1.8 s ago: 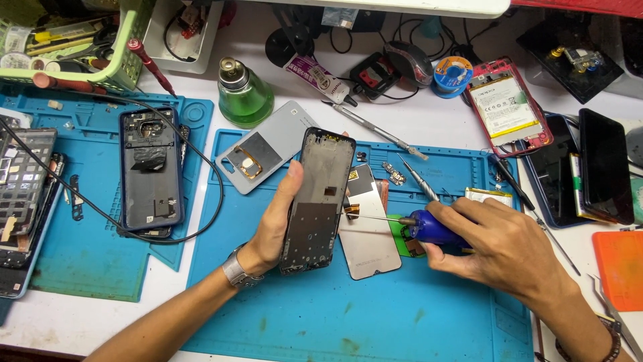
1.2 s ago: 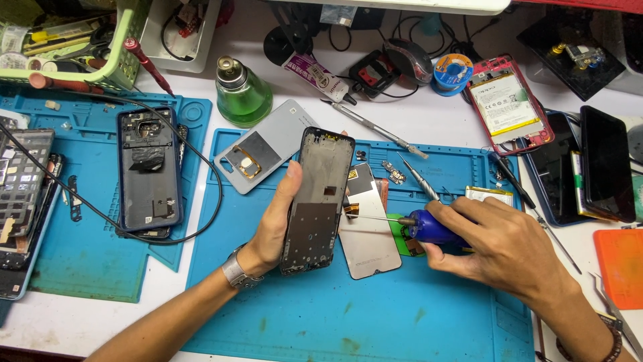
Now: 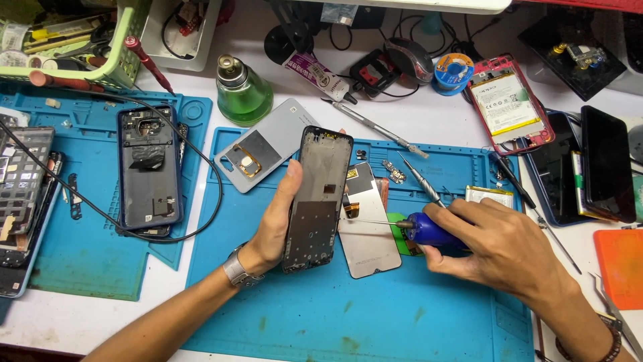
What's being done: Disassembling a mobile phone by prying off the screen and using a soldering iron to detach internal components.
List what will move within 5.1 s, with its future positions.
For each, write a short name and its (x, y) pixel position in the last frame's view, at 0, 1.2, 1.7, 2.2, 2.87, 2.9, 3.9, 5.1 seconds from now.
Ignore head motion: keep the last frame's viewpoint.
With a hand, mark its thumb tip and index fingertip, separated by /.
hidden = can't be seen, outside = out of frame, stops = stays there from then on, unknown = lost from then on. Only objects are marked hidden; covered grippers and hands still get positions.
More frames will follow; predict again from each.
gray phone mid-frame with black rim: (316, 199) (316, 198) (315, 197) (314, 197) (315, 188) (316, 186) (327, 227) (327, 227)
blue rotary tool with thin metal rod: (430, 230) (430, 231) (428, 235) (426, 236) (434, 225) (434, 224) (436, 223) (463, 205)
left hand: (293, 164)/(350, 172) (289, 161)/(348, 173) (287, 159)/(345, 162) (285, 159)/(345, 166) (293, 166)/(314, 152) (297, 172)/(300, 145) (356, 218)/(343, 213) (276, 163)/(289, 161)
right hand: (423, 253)/(429, 213) (424, 249)/(429, 213) (423, 252)/(427, 218) (423, 255)/(427, 221) (425, 245)/(433, 208) (426, 242)/(435, 206) (426, 244)/(433, 206) (454, 226)/(463, 183)

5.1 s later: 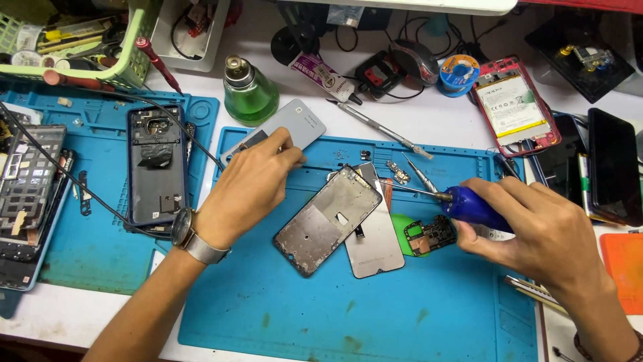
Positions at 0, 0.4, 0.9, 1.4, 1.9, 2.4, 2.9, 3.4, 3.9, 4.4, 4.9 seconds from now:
gray phone mid-frame with black rim: (328, 221) (334, 220) (315, 158) (323, 157) (322, 156) (323, 156) (323, 155) (299, 146) (291, 147) (290, 151) (303, 154)
blue rotary tool with thin metal rod: (469, 206) (467, 206) (471, 202) (435, 225) (434, 227) (429, 230) (427, 235) (424, 240) (416, 242) (409, 248) (433, 229)
left hand: (283, 161)/(296, 159) (328, 245)/(313, 185) (313, 150)/(325, 129) (320, 171)/(310, 151) (319, 172)/(309, 151) (320, 172)/(310, 153) (320, 175)/(308, 156) (299, 171)/(256, 129) (295, 172)/(271, 124) (295, 176)/(274, 127) (307, 180)/(273, 133)
right hand: (459, 227)/(470, 184) (457, 224)/(471, 184) (459, 216)/(474, 182) (425, 244)/(432, 206) (425, 246)/(432, 210) (422, 248)/(429, 215) (420, 253)/(426, 220) (415, 261)/(418, 217) (408, 263)/(411, 222) (401, 268)/(404, 225) (425, 245)/(430, 208)

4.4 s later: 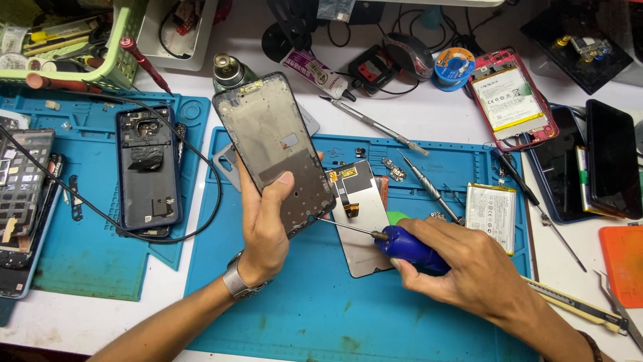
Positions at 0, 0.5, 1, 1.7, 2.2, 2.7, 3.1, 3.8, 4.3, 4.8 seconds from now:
gray phone mid-frame with black rim: (274, 153) (294, 155) (304, 161) (303, 162) (301, 162) (302, 152) (292, 143) stops
blue rotary tool with thin metal rod: (405, 246) (429, 226) (423, 232) (424, 233) (423, 237) (438, 217) (445, 212) (444, 209) (443, 212) (442, 214)
left hand: (286, 177)/(264, 127) (299, 180)/(264, 133) (308, 185)/(276, 138) (306, 182)/(275, 138) (299, 179)/(287, 141) (302, 162)/(312, 147) (301, 150)/(308, 134) (320, 171)/(323, 157) (317, 171)/(315, 153) (319, 174)/(322, 158)
right hand: (398, 267)/(400, 223) (421, 243)/(425, 205) (416, 248)/(418, 213) (417, 249)/(420, 214) (416, 253)/(418, 217) (424, 236)/(434, 195) (428, 228)/(443, 190) (430, 230)/(446, 189) (429, 233)/(445, 193) (428, 236)/(444, 193)

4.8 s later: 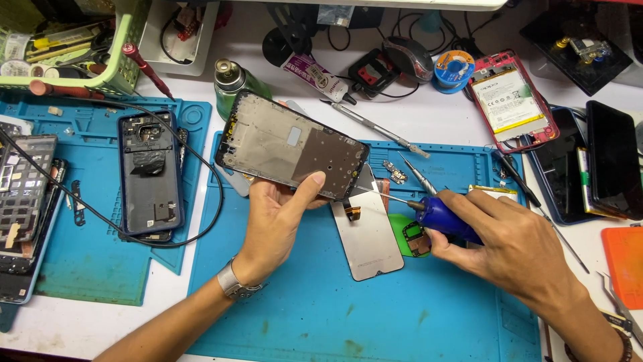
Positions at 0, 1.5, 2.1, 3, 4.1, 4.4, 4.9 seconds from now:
gray phone mid-frame with black rim: (291, 146) (276, 147) (288, 153) (350, 175) (329, 183) (332, 187) (332, 189)
blue rotary tool with thin metal rod: (443, 217) (415, 245) (405, 251) (433, 238) (462, 204) (459, 205) (456, 211)
left hand: (320, 177)/(323, 162) (308, 177)/(305, 155) (318, 183)/(321, 165) (352, 201)/(351, 179) (312, 162)/(354, 204) (316, 166)/(357, 206) (319, 169)/(354, 214)
right hand: (429, 239)/(444, 196) (403, 258)/(405, 236) (394, 264)/(396, 235) (436, 246)/(402, 224) (447, 223)/(459, 187) (445, 223)/(457, 187) (442, 232)/(453, 189)

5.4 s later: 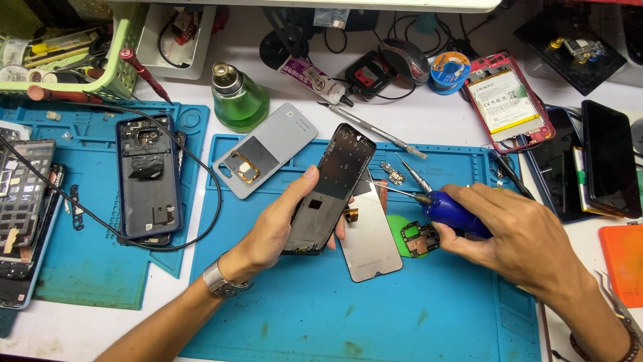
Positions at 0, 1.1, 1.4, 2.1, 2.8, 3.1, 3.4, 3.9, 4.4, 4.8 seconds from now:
gray phone mid-frame with black rim: (329, 190) (326, 188) (325, 187) (324, 185) (324, 183) (354, 214) (384, 247) (396, 259) (422, 243) (475, 212)
blue rotary tool with thin metal rod: (450, 211) (442, 221) (440, 223) (435, 227) (439, 224) (435, 254) (425, 249) (430, 252) (453, 254) (519, 217)
left hand: (314, 171)/(350, 216) (306, 167)/(352, 208) (305, 168)/(352, 206) (297, 171)/(340, 166) (297, 166)/(346, 170) (351, 212)/(361, 171) (371, 240)/(368, 169) (359, 239)/(349, 237) (351, 248)/(341, 252) (294, 218)/(288, 226)
right hand: (438, 235)/(447, 189) (431, 241)/(438, 200) (430, 246)/(436, 201) (428, 247)/(428, 209) (429, 248)/(436, 202) (436, 273)/(402, 251) (425, 258)/(393, 241) (422, 267)/(405, 248) (445, 278)/(429, 250) (514, 238)/(500, 213)

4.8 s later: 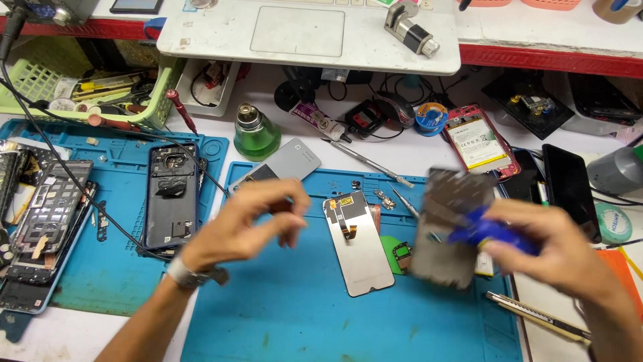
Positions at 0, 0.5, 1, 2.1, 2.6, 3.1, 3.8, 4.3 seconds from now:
gray phone mid-frame with black rim: (452, 228) (422, 223) (367, 220) (338, 190) (334, 186) (331, 184) (323, 178) (302, 171)
blue rotary tool with thin metal rod: (487, 231) (463, 231) (417, 250) (432, 229) (425, 240) (418, 248) (412, 259) (396, 271)
left hand: (303, 219)/(297, 226) (301, 196)/(298, 196) (357, 253)/(373, 236) (316, 202)/(339, 179) (309, 200)/(329, 173) (306, 197)/(330, 173) (296, 194)/(318, 168) (273, 190)/(289, 160)
right hand: (484, 249)/(472, 229) (463, 233)/(442, 226) (419, 260)/(396, 228) (420, 251)/(427, 212) (415, 264)/(420, 221) (412, 273)/(415, 228) (407, 277)/(403, 241) (386, 285)/(381, 263)

